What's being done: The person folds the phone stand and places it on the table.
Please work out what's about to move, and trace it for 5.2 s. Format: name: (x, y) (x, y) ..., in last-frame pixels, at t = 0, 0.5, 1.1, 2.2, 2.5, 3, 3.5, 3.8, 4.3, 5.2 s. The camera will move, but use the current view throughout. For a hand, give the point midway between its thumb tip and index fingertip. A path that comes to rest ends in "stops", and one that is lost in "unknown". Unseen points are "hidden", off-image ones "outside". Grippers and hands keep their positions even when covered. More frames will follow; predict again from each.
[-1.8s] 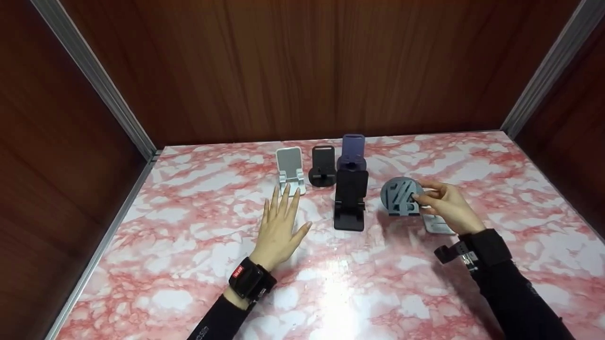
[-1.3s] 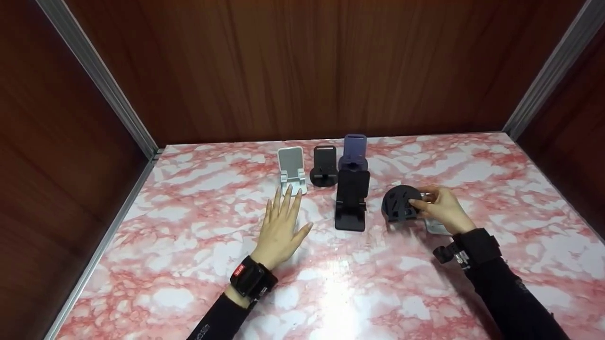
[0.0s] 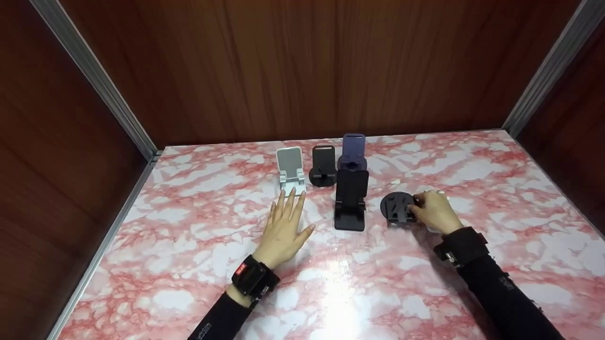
right hand: (415, 198) (413, 198) (403, 193) (397, 193) (397, 193) unknown

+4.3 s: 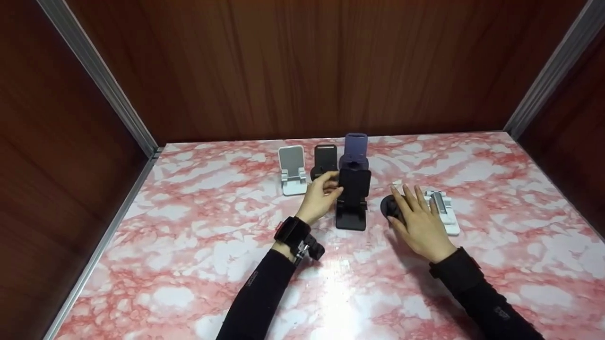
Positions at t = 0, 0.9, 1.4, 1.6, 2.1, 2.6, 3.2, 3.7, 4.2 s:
black rectangular folding phone stand: (353, 199) (349, 198) (344, 195) (343, 196) (341, 202) (339, 206) stops
left hand: (346, 178) (348, 172) (340, 168) (339, 169) (336, 172) (333, 174) (334, 177) stops
right hand: (395, 199) (392, 201) (386, 200) (378, 202) (361, 210) (357, 218) stops

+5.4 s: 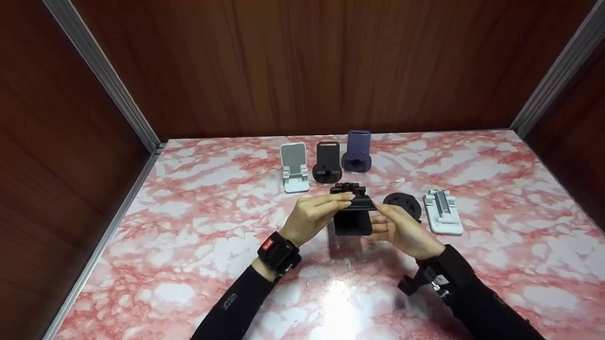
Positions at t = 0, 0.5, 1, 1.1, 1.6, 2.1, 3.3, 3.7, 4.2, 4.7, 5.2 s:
left hand: (352, 203) (346, 190) (333, 192) (335, 197) (337, 200) (336, 202) (335, 208) (334, 209) (335, 210) (336, 206) (341, 201)
right hand: (371, 204) (370, 203) (369, 203) (367, 202) (370, 202) (368, 204) (366, 209) (365, 210) (366, 209) (369, 204) (385, 193)

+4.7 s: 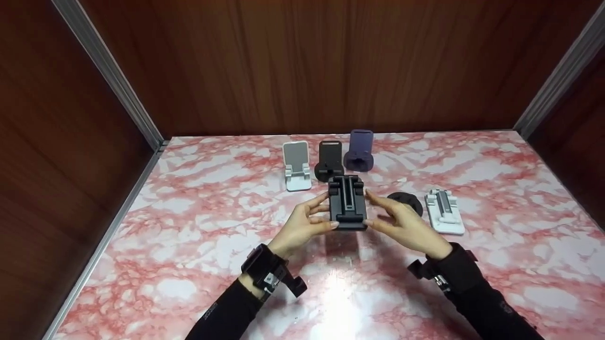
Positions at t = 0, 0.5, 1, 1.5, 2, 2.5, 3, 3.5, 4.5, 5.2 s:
black rectangular folding phone stand: (347, 202) (352, 199) (360, 202) (362, 205) stops
left hand: (337, 205) (343, 199) (355, 201) (359, 205) (361, 212) (360, 201) (350, 192) (332, 196) (332, 199) (331, 201)
right hand: (371, 203) (387, 191) (392, 189) (391, 190) (390, 191) (389, 193) (389, 192) (386, 187) (382, 155) (373, 149)

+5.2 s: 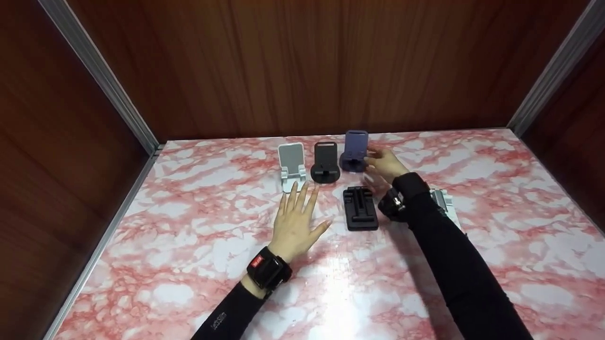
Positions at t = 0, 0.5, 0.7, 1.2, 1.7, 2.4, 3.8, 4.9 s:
purple round-base phone stand: (354, 151) (355, 153) (356, 155) (359, 155) (362, 148) (356, 160) (338, 198) (342, 196)
right hand: (368, 150) (367, 154) (368, 156) (372, 154) (377, 147) (375, 160) (354, 196) (359, 194)

